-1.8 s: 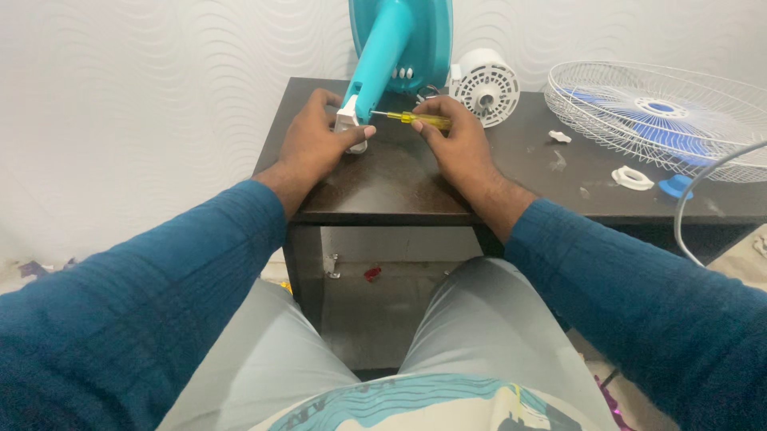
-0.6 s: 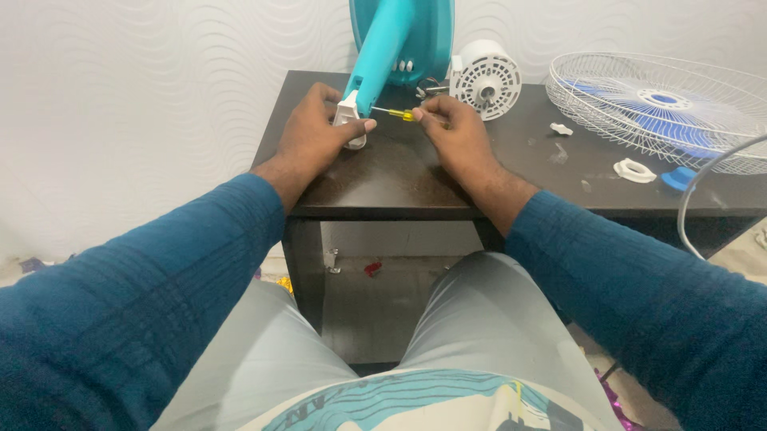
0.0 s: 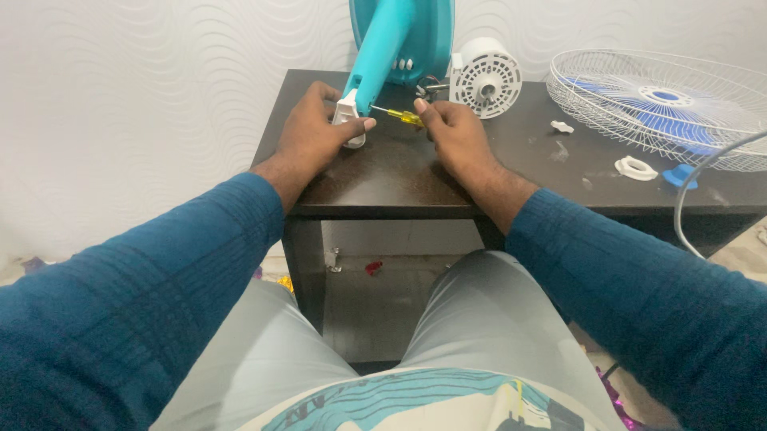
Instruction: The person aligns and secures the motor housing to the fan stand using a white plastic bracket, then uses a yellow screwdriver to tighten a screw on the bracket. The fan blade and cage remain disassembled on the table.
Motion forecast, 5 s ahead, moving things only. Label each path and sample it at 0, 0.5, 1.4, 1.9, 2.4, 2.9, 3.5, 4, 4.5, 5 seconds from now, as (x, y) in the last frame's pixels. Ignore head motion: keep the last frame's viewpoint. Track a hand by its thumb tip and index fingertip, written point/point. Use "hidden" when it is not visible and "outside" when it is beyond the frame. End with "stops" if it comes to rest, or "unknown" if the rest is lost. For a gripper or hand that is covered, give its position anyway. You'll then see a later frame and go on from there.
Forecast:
right hand: (416, 106)/(419, 130) (407, 117)/(419, 113) (412, 111)/(421, 133) (409, 113)/(421, 126) (408, 121)/(420, 114) (414, 113)/(420, 116) (415, 114)/(424, 123) (415, 113)/(420, 131) (417, 113)/(421, 105) (420, 111)/(424, 115)

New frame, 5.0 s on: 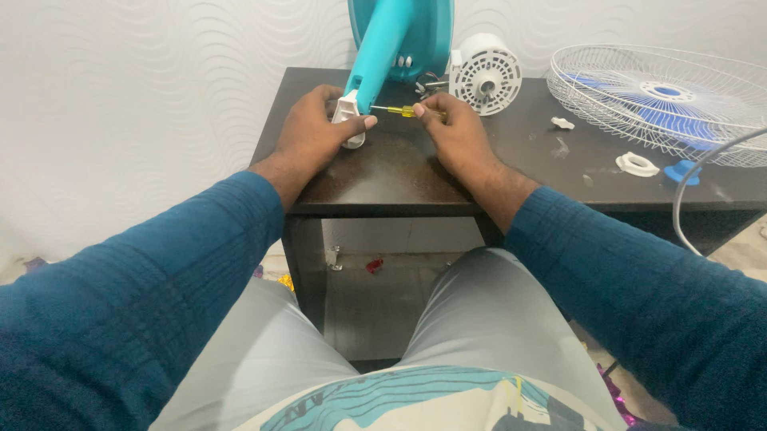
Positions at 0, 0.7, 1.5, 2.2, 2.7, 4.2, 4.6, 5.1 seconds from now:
left hand: (373, 122)/(340, 95) (374, 124)/(348, 109) (338, 100)/(344, 105) (338, 105)/(336, 107) (324, 104)/(335, 107) (365, 108)/(338, 118) (363, 106)/(334, 117) (362, 107)/(329, 110)

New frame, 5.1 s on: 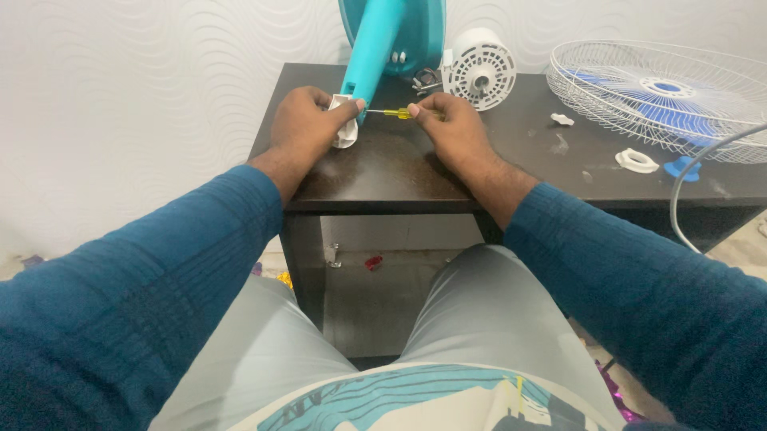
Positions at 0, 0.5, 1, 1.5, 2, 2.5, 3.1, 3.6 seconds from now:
right hand: (410, 108)/(416, 113) (413, 105)/(417, 125) (409, 118)/(416, 111) (406, 121)/(419, 118) (408, 114)/(416, 120) (406, 117)/(415, 123) (400, 122)/(410, 127) (398, 111)/(410, 123)

